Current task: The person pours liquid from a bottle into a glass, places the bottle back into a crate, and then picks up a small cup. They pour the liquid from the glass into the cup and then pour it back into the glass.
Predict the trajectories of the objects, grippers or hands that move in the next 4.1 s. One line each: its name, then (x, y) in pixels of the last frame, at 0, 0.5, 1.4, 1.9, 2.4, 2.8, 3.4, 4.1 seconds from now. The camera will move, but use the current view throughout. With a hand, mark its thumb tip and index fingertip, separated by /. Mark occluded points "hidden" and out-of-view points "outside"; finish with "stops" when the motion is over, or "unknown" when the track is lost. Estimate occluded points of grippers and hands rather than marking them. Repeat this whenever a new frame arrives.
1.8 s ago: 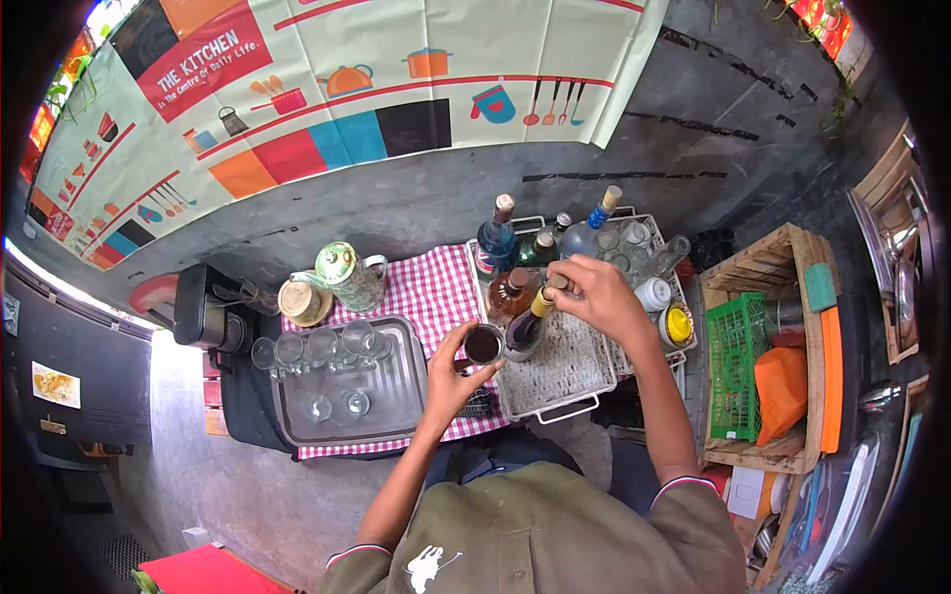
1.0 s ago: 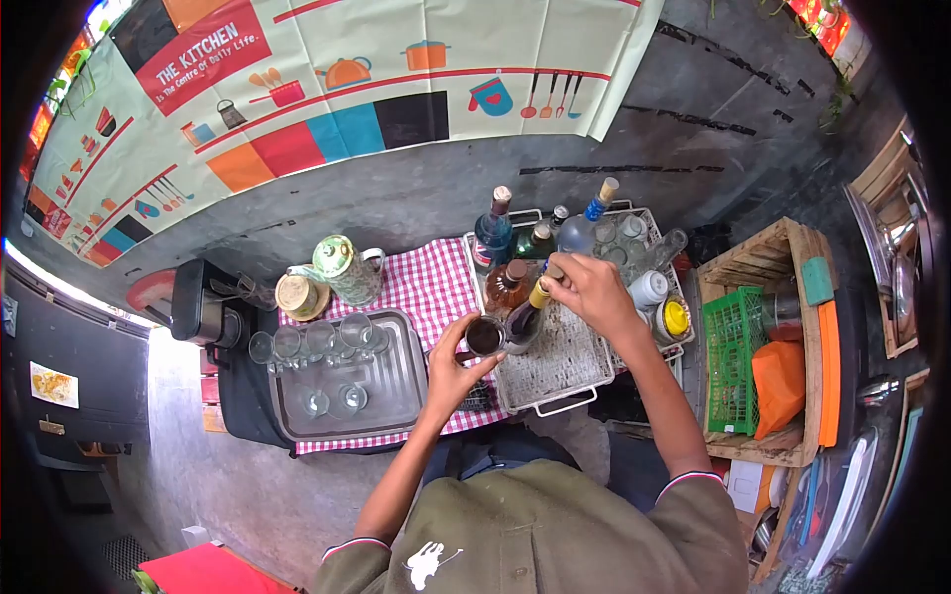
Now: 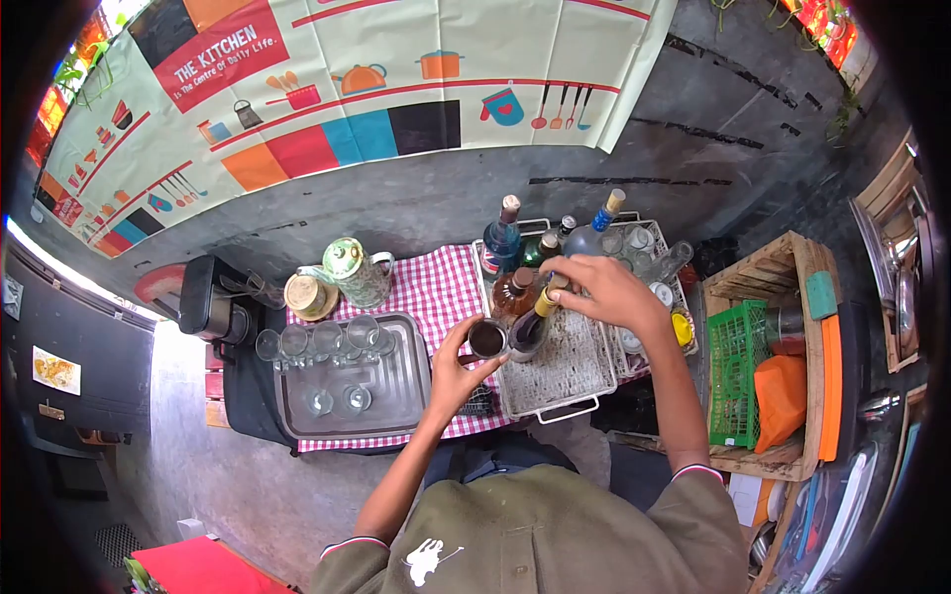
small clear glass tumbler: (486, 340) (489, 334) (492, 327) (490, 331) (488, 332) (485, 333) (471, 343) (449, 374)
left hand: (504, 358)/(480, 317) (506, 354)/(483, 313) (507, 347)/(487, 304) (506, 352)/(484, 309) (506, 352)/(482, 310) (504, 353)/(479, 313) (490, 362)/(463, 321) (470, 393)/(437, 348)
right hand: (556, 294)/(556, 271) (545, 293)/(559, 277) (539, 295)/(553, 281) (552, 303)/(550, 280) (540, 297)/(539, 287) (538, 294)/(540, 288) (538, 307)/(550, 278) (483, 402)/(483, 363)

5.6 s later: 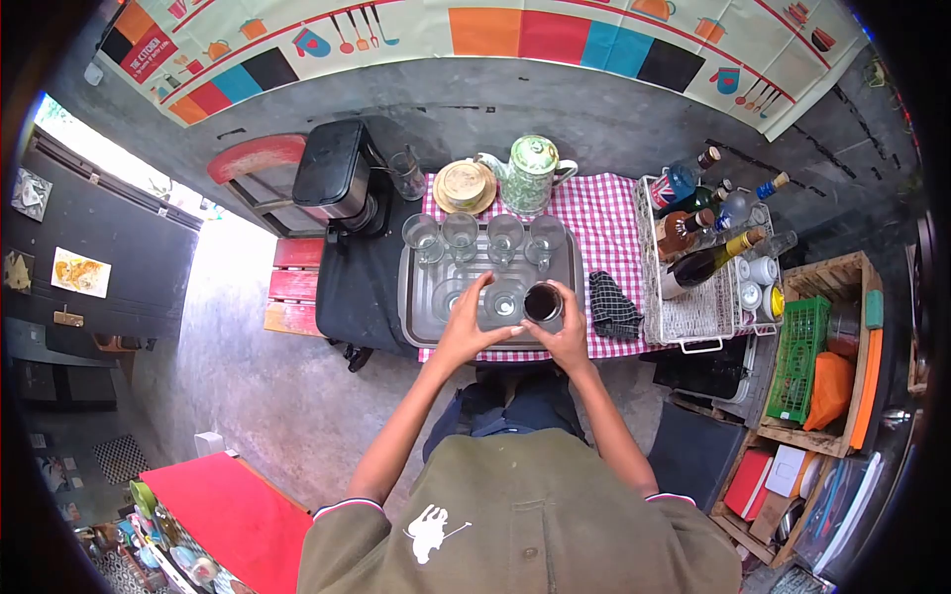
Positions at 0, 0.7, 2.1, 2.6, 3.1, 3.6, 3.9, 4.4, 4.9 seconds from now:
small clear glass tumbler: (542, 303) (546, 301) (564, 310) (559, 310) (554, 312) (538, 325) (528, 328) stops
wide stemmed wine glass: (504, 303) (504, 303) (518, 318) (513, 315) (514, 318) (510, 327) stops
left hand: (517, 332)/(488, 272) (512, 333)/(505, 274) (525, 347)/(507, 280) (532, 352)/(488, 274) (534, 356)/(490, 276) (531, 367)/(494, 289) stops
right hand: (521, 323)/(551, 281) (526, 318)/(553, 283) (541, 329)/(571, 288) (535, 334)/(564, 284) (532, 340)/(561, 285) (527, 352)/(543, 297) (528, 354)/(533, 299) (530, 360)/(522, 302) (528, 358)/(523, 305)

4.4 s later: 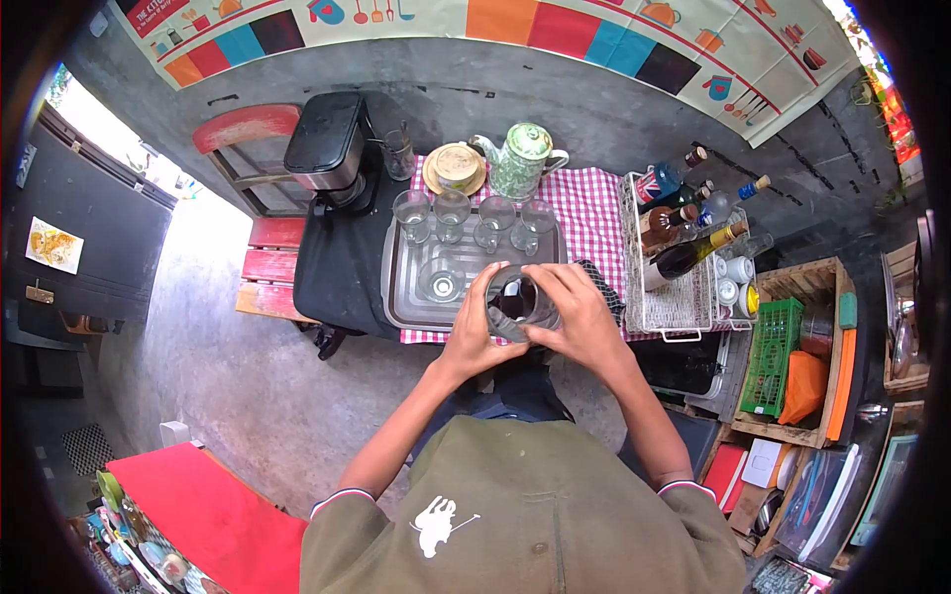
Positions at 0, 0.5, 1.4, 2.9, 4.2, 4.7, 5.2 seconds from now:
small clear glass tumbler: (528, 300) (526, 300) (522, 296) (533, 293) (608, 288) (609, 286) (578, 279)
wide stemmed wine glass: (507, 307) (507, 307) (503, 304) (511, 299) (535, 291) (548, 291) (533, 290)
left hand: (525, 341)/(494, 262) (527, 341)/(493, 263) (526, 343)/(493, 260) (537, 338)/(506, 252) (553, 331)/(521, 246) (561, 328)/(530, 252) (542, 323)/(517, 254)
right hand: (532, 330)/(528, 269) (530, 328)/(529, 271) (531, 325)/(514, 271) (524, 318)/(537, 268) (608, 305)/(606, 263) (606, 302)/(605, 265) (572, 294)/(574, 263)

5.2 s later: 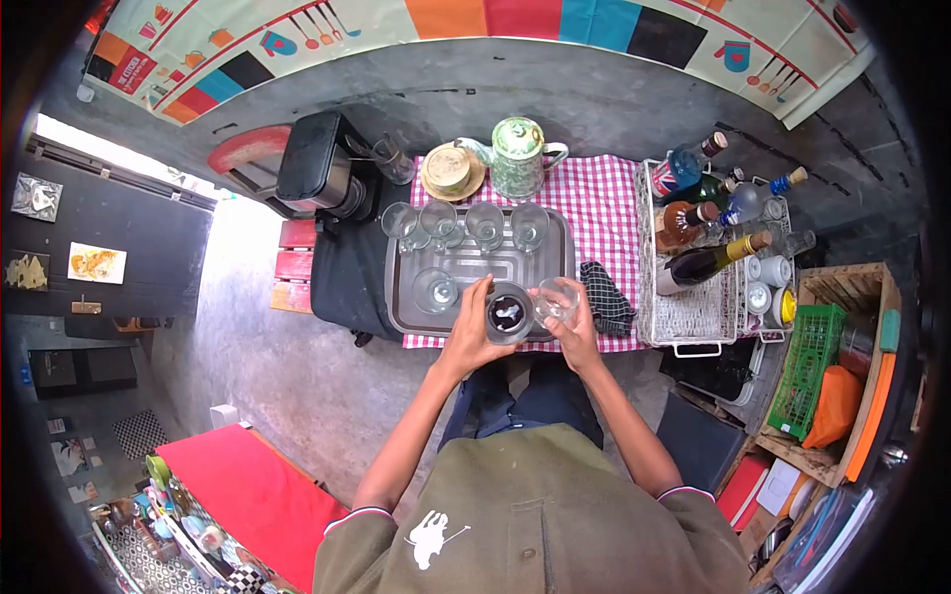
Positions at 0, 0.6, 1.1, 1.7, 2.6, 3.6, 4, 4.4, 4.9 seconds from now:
small clear glass tumbler: (556, 301) (534, 282) (530, 277) (529, 282) (549, 292) (574, 331) (656, 321) (689, 294) (707, 245)
wide stemmed wine glass: (507, 312) (497, 294) (498, 290) (497, 294) stops
left hand: (519, 345)/(488, 274) (502, 320)/(485, 265) (498, 317)/(486, 262) (495, 322)/(485, 266) (479, 328)/(458, 283) (561, 356)/(571, 305) (643, 345)/(648, 295) (694, 321)/(683, 273) (717, 269)/(702, 223)
right hand: (544, 320)/(556, 280) (519, 293)/(538, 262) (515, 288)/(533, 260) (515, 292)/(531, 266) (531, 305)/(557, 277) (558, 354)/(591, 314) (652, 344)/(674, 302) (737, 307)/(741, 284) (760, 252)/(768, 228)

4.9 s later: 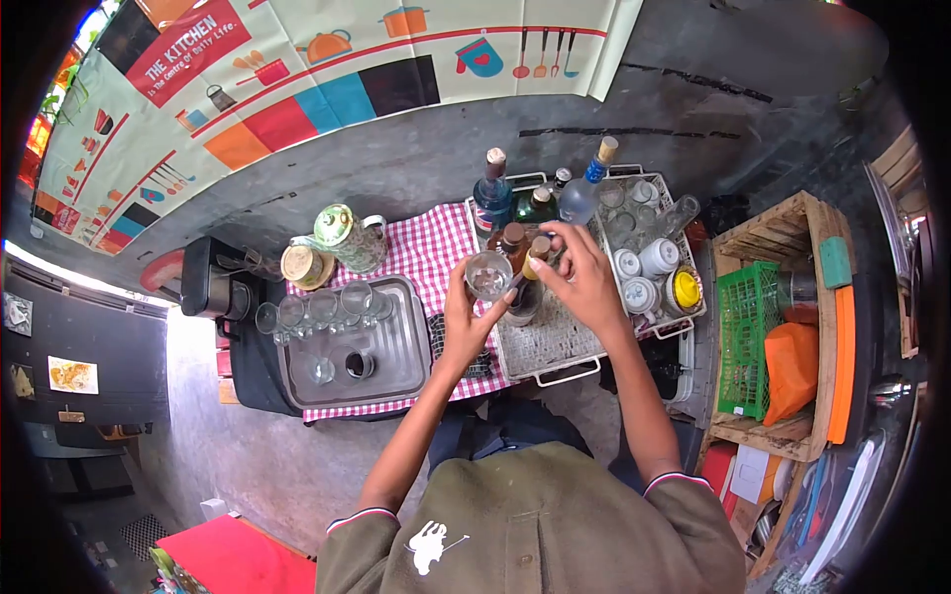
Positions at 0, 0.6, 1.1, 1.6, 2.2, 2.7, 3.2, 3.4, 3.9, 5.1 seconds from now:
small clear glass tumbler: (487, 276) (500, 272) (517, 291) (541, 301) (544, 299) (545, 299) (545, 299) (545, 298) (543, 307) (544, 309)
dark wine bottle with gold neck: (525, 294) (525, 294) (525, 263) (528, 271) (531, 271) (532, 269) (534, 269) (534, 267) (533, 273) (534, 276)
left hand: (509, 297)/(476, 255) (523, 290)/(490, 253) (538, 313)/(510, 264) (548, 328)/(540, 270) (536, 324)/(548, 263) (537, 325)/(549, 272) (539, 325)/(551, 274) (538, 324)/(550, 275) (534, 332)/(550, 283) (532, 333)/(550, 285)
right hand: (535, 265)/(546, 232) (525, 250)/(540, 234) (522, 249)/(542, 236) (518, 238)/(538, 227) (521, 242)/(537, 231) (524, 251)/(533, 234) (530, 252)/(546, 239) (531, 256)/(542, 236) (540, 270)/(532, 253) (545, 274)/(534, 257)

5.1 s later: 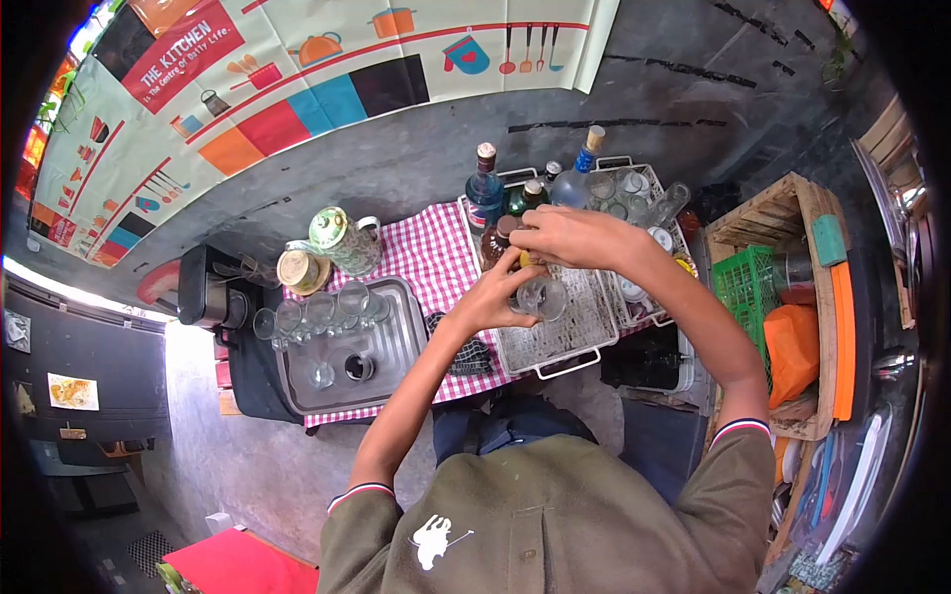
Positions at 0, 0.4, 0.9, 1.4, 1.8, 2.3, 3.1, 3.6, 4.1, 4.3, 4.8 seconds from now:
small clear glass tumbler: (541, 298) (542, 298) (541, 299) (541, 297) (541, 299) (541, 297) (540, 298) (540, 297) (538, 293) (529, 292) (484, 320)
dark wine bottle with gold neck: (529, 269) (532, 268) (532, 266) (533, 264) (531, 265) (532, 264) (533, 263) (538, 261) (551, 260) (546, 272) (546, 272)
cork stopper: hidden hidden hidden hidden hidden hidden hidden (558, 228) (578, 295) (559, 320) (523, 347)
left hand: (530, 323)/(545, 273) (534, 322)/(547, 272) (532, 326)/(546, 273) (533, 324)/(546, 272) (531, 323)/(545, 274) (533, 323)/(548, 271) (532, 324)/(547, 272) (534, 322)/(545, 269) (535, 321)/(539, 268) (531, 318)/(531, 264) (498, 342)/(480, 298)
right hand: (540, 261)/(528, 245) (529, 252)/(537, 231) (542, 255)/(536, 245) (531, 253)/(534, 235) (545, 255)/(533, 245) (532, 249)/(527, 230) (544, 246)/(537, 231) (572, 242)/(561, 216) (581, 311)/(584, 287) (565, 332)/(563, 315) (529, 352)/(525, 341)

